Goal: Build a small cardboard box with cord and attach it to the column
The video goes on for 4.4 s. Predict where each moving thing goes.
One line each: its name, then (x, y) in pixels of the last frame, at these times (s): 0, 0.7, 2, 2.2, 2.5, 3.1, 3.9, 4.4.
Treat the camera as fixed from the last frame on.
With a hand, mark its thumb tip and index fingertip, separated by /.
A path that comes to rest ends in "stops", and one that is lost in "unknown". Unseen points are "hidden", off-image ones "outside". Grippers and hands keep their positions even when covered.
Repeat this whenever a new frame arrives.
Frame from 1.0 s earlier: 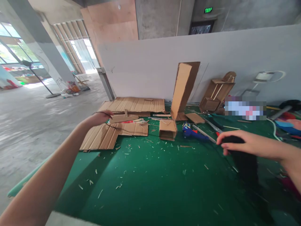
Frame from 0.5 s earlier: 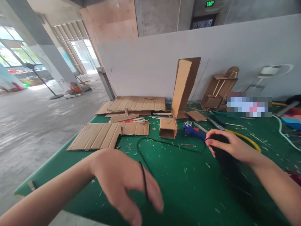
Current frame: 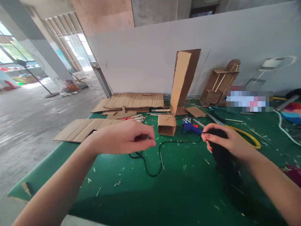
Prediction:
black cord bundle: (226, 160) (222, 165) (214, 167) (214, 164) (216, 166) (223, 163) (217, 166) (217, 166)
length of black cord: (148, 171) (145, 173) (144, 164) (144, 164) (144, 164) (144, 164) (144, 164) (146, 158)
utility knife: (159, 109) (159, 109) (159, 109) (159, 109) (158, 108) (192, 141) (200, 123) (200, 131)
left hand: (151, 142)/(144, 147) (181, 142)/(184, 148) (147, 118)/(152, 116) (152, 114)/(155, 113) (150, 110)/(152, 110) (174, 133)/(174, 136) (201, 169)/(195, 148) (175, 132)/(173, 139)
right hand: (202, 136)/(205, 135) (200, 145)/(201, 143) (192, 143)/(194, 142) (193, 140)/(196, 141) (194, 141)/(194, 140) (202, 139)/(190, 143) (200, 128)/(200, 141) (204, 136)/(207, 144)

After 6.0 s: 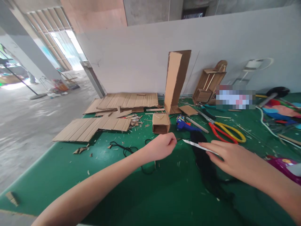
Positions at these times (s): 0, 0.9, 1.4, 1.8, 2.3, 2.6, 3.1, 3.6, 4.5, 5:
black cord bundle: (205, 162) (187, 146) (186, 139) stops
length of black cord: (134, 152) (131, 152) (132, 151) (130, 152) (130, 153) (131, 152) (132, 150) (132, 151) (141, 160) (139, 156)
utility knife: (201, 147) (189, 127) (194, 123) (189, 133) (184, 133) (184, 131) (189, 125) (190, 126) (198, 134) (203, 141)
left hand: (175, 142)/(175, 146) (182, 142)/(175, 157) (174, 154)/(166, 166) (171, 143)/(165, 152) (169, 135)/(172, 150) (174, 135)/(171, 122) (179, 129)/(181, 134) (177, 125)/(173, 136) (164, 132)/(167, 136) (154, 117)/(161, 116)
right hand: (208, 152)/(197, 145) (190, 132)/(186, 124) (197, 129)/(194, 124) (191, 136)/(186, 130) (193, 140)/(187, 133) (194, 139)/(189, 132) (198, 135)/(191, 125) (197, 134)/(189, 125) (201, 136)/(195, 134) (205, 136)/(200, 131)

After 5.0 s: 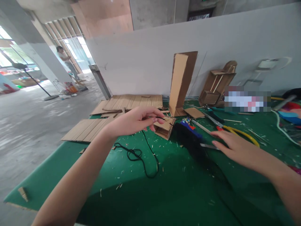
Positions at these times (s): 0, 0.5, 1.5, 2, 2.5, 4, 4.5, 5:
black cord bundle: (191, 142) (186, 136) (147, 91) (189, 101) stops
length of black cord: (142, 159) (148, 165) (139, 156) (139, 156) (148, 163) (131, 153) (128, 150) (140, 156)
utility knife: (210, 146) (203, 144) (203, 144) (203, 144) (203, 144) hidden (140, 120) (149, 117)
notched flat cardboard sheet: (89, 129) (89, 129) (89, 129) (89, 129) (89, 129) (89, 129) (89, 129) (95, 127)
left hand: (158, 120)/(166, 118) (141, 149)/(145, 145) (153, 88)/(154, 93) (163, 88)/(163, 87) (154, 143)/(158, 142) (157, 158)/(160, 159) (157, 159)/(160, 158) (120, 129)/(125, 118)
right hand: (212, 141)/(207, 135) (191, 145)/(187, 129) (198, 131)/(196, 121) (200, 139)/(197, 132) (209, 146)/(207, 139) (168, 152)/(155, 146) (148, 121)/(139, 120) (184, 141)/(177, 133)

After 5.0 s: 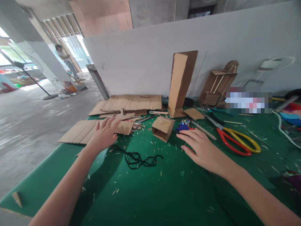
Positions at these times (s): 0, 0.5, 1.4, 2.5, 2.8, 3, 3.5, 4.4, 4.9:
notched flat cardboard sheet: (90, 131) (90, 105) (113, 111) (116, 110) stops
small cardboard box: (163, 129) (163, 129) (163, 129) (163, 129) (163, 129) (163, 129) (163, 129) (169, 134) (171, 136)
blue hot glue gun: (183, 128) (183, 128) (183, 128) (188, 134) (189, 134) (189, 134) (201, 122) (200, 122) (195, 125)
left hand: (118, 132)/(123, 121) (98, 103)/(101, 98) (130, 114)/(133, 111) (115, 119)/(117, 113) (118, 117)/(121, 114) (120, 117)/(123, 112) (161, 168)/(157, 160) (161, 122)/(163, 117) (167, 123)/(169, 117)
right hand: (183, 146)/(176, 137) (182, 151)/(175, 143) (188, 142)/(184, 132) (199, 142)/(193, 128) (198, 142)/(193, 128) (198, 141)/(193, 128) (197, 132)/(204, 115) (195, 131)/(201, 117) (189, 135)/(194, 122)

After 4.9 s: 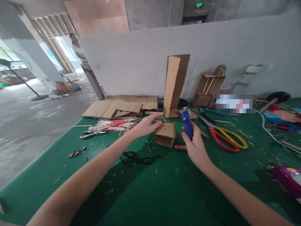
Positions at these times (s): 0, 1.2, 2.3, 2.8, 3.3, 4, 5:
length of black cord: (135, 159) (135, 159) (135, 159) (126, 154) (137, 160) (136, 158) (134, 156)
blue hot glue gun: (187, 122) (194, 125) (190, 128) (190, 128) (190, 128) (195, 130) (194, 124)
left hand: (161, 121)/(163, 116) (162, 139)/(165, 126) (164, 130)/(161, 128) (164, 157)/(161, 157) (159, 124)/(158, 132) (159, 125)/(162, 126) (158, 125)/(165, 123)
right hand: (182, 132)/(186, 120) (190, 128)/(183, 131) (182, 132)/(180, 132) (182, 131)/(180, 132) (182, 129)/(180, 131) (183, 133)/(185, 136) (185, 131)/(187, 137)

